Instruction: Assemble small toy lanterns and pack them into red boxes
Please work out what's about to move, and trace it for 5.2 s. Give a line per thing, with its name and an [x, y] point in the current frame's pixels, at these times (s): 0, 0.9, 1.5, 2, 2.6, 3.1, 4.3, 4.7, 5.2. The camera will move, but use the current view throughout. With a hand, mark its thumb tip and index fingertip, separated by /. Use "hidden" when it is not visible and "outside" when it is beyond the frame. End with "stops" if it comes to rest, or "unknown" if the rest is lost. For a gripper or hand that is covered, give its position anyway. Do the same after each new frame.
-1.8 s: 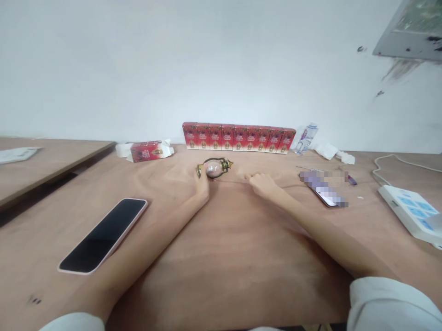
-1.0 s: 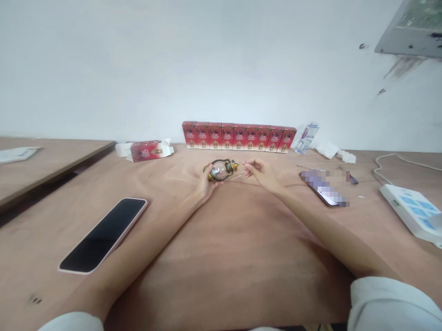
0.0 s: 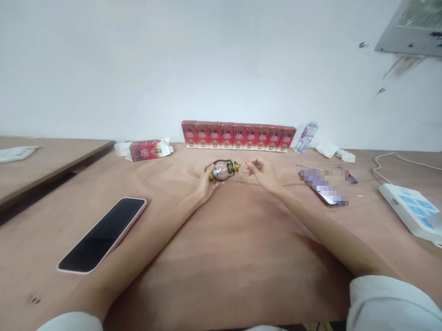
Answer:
black and gold toy lantern: [222, 170] [223, 170] [226, 172] [227, 173] [232, 171] [233, 171] [264, 178] stops
red lantern box: [146, 149] [146, 149] [146, 149] [146, 149] [146, 149] [146, 149] [191, 153] [230, 191] [240, 171]
left hand: [215, 165]/[216, 164] [215, 165]/[218, 166] [218, 165]/[219, 167] [220, 166]/[221, 168] [229, 172]/[221, 170] [231, 173]/[223, 173] [196, 162]/[185, 149] [239, 179]/[230, 178] [239, 189]/[244, 162]
right hand: [246, 162]/[247, 165] [248, 164]/[244, 160] [247, 166]/[242, 164] [250, 168]/[243, 164] [258, 158]/[256, 162] [238, 174]/[245, 151] [237, 173]/[235, 154] [252, 170]/[242, 171] [253, 160]/[256, 158]

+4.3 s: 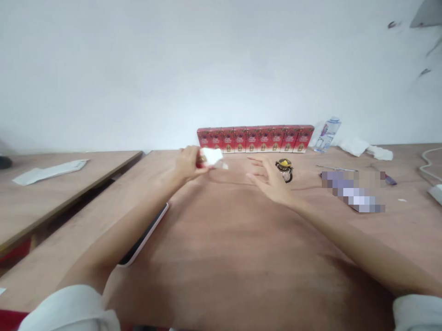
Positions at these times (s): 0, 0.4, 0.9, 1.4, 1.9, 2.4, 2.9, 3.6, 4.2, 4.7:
black and gold toy lantern: [284, 170] [284, 170] [284, 170] [284, 170] [284, 170] [284, 170] [284, 170] [284, 170] [280, 174] [269, 170]
red lantern box: [205, 159] [236, 194] [248, 175] [242, 173] [241, 172] [236, 176] [232, 181] [239, 164] [243, 174] [257, 193]
left hand: [211, 167]/[201, 155] [251, 183]/[243, 182] [253, 193]/[256, 166] [242, 186]/[253, 171] [246, 181]/[243, 161] [241, 181]/[241, 166] [248, 186]/[248, 172] [238, 160]/[228, 141] [245, 178]/[227, 156] [257, 199]/[245, 173]
right hand: [250, 176]/[247, 158] [264, 174]/[254, 175] [266, 163]/[269, 161] [268, 175]/[255, 166] [258, 165]/[258, 156] [256, 167]/[253, 165] [246, 179]/[251, 165] [243, 187]/[234, 180] [278, 169]/[275, 160] [283, 151]/[280, 143]

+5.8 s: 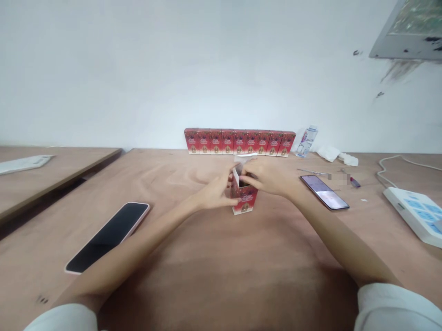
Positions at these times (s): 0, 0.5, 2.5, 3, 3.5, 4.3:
red lantern box: [243, 194] [238, 194] [236, 187] [294, 156] [299, 146] [297, 143]
right hand: [241, 176]/[244, 179] [244, 176]/[240, 144] [222, 204]/[236, 178] [288, 157]/[302, 145] [290, 147]/[304, 138] [290, 147]/[301, 136]

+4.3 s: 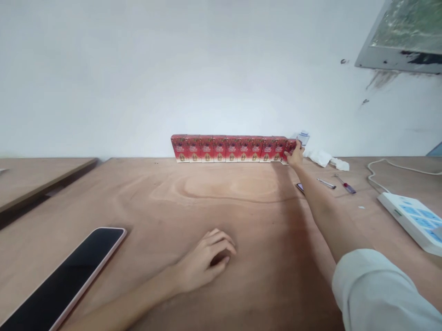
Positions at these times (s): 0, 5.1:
left hand: [228, 259]/[236, 260] [209, 230]/[198, 210]

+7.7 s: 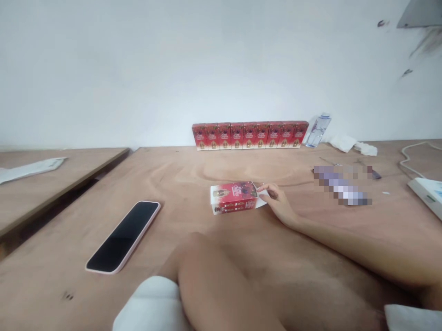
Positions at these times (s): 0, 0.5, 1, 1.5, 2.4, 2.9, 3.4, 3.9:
red lantern box: [234, 197] [238, 198] [234, 199] [233, 202] [217, 192] [204, 197] [220, 204] [218, 206]
red toy lantern: hidden hidden hidden hidden [271, 170] [274, 186] stops
right hand: [261, 196]/[258, 194] [262, 197]/[259, 199] [256, 196]/[252, 190] [255, 200]/[252, 202] [288, 154]/[288, 157] [279, 167]/[279, 167] [241, 227]/[233, 223] [241, 227]/[243, 221]

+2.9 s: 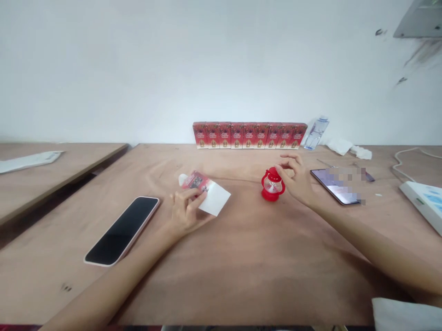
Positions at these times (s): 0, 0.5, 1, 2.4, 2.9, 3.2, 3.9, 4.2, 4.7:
red lantern box: [206, 192] [221, 199] [219, 201] [215, 206] [221, 204] [220, 206] [140, 162] [139, 160] [136, 163]
red toy lantern: [273, 184] [276, 184] [276, 184] [276, 184] [276, 184] [276, 184] [276, 184] [276, 184] [248, 195]
left hand: [212, 209]/[206, 195] [227, 222]/[233, 210] [232, 231]/[237, 214] [219, 209]/[228, 198] [220, 216]/[221, 197] [215, 209]/[221, 197] [144, 164]/[146, 157] [145, 158]/[142, 148] [236, 212]/[235, 188]
right hand: [278, 167]/[277, 167] [239, 224]/[232, 219] [239, 224]/[242, 218] [238, 225]/[236, 228] [252, 214]/[248, 224] [254, 208]/[249, 216] [250, 207]/[246, 209] [257, 186]/[258, 173] [247, 200]/[252, 182]

